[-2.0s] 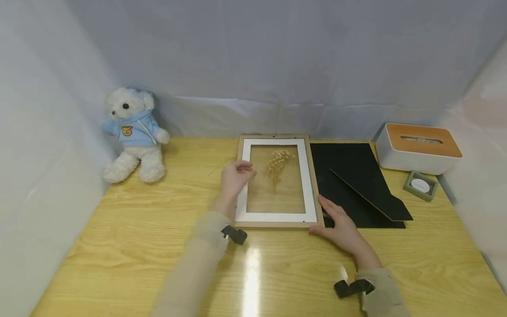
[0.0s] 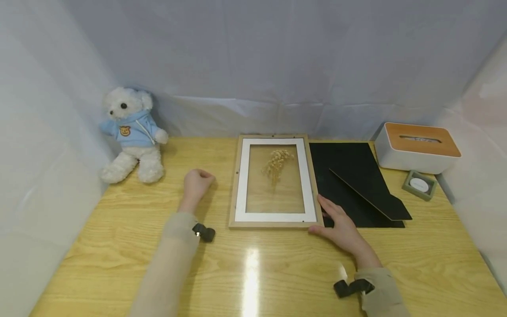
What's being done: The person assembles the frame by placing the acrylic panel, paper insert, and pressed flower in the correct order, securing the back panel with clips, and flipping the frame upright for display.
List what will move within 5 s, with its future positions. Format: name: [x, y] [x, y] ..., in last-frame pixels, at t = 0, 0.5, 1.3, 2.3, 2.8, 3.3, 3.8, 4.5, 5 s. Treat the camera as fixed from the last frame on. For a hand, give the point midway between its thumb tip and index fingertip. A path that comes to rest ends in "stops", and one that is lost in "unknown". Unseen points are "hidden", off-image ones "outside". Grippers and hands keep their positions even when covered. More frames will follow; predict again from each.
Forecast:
small thin dried flower stem: hidden [245, 149] [260, 160] stops
left hand: [208, 177] [238, 172] [254, 179] [223, 187] [229, 196] [234, 202] stops

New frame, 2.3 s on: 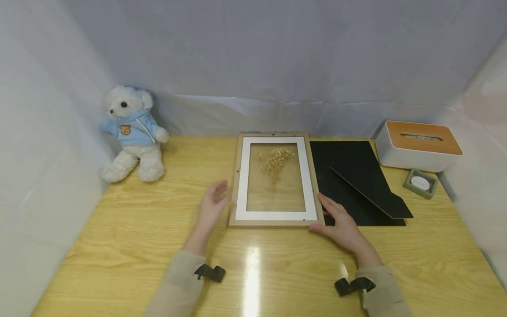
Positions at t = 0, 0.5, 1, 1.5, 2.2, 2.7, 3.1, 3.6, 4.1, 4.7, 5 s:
left hand: [224, 186] [229, 194] [234, 201] stops

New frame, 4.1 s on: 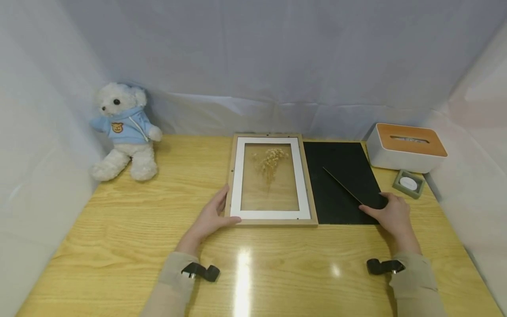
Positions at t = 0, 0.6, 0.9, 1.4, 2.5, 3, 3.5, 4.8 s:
black frame back panel with stand: [341, 182] [343, 182] [345, 178] [347, 179] [312, 183] [309, 184] [311, 184] [273, 174]
right hand: [360, 198] [363, 196] [368, 195] [370, 195] [333, 197] [328, 198] [336, 195] [298, 179]

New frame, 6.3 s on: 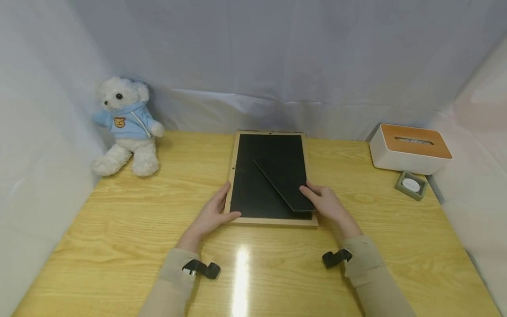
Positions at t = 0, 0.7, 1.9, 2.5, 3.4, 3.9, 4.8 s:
right hand: [296, 183] [300, 187] [301, 186] [298, 188] [296, 200] [295, 208] [299, 209]

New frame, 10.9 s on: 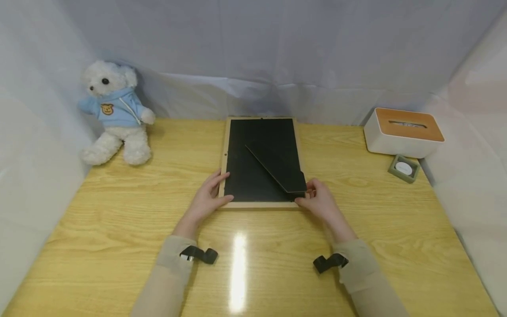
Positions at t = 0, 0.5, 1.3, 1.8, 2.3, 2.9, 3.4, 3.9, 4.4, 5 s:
left hand: [226, 184] [224, 183] [223, 181] [223, 182] [222, 181] [221, 191] [221, 191] [221, 192] [224, 194] [219, 183]
right hand: [292, 194] [291, 193] [284, 179] [284, 184] [286, 185] [296, 181] stops

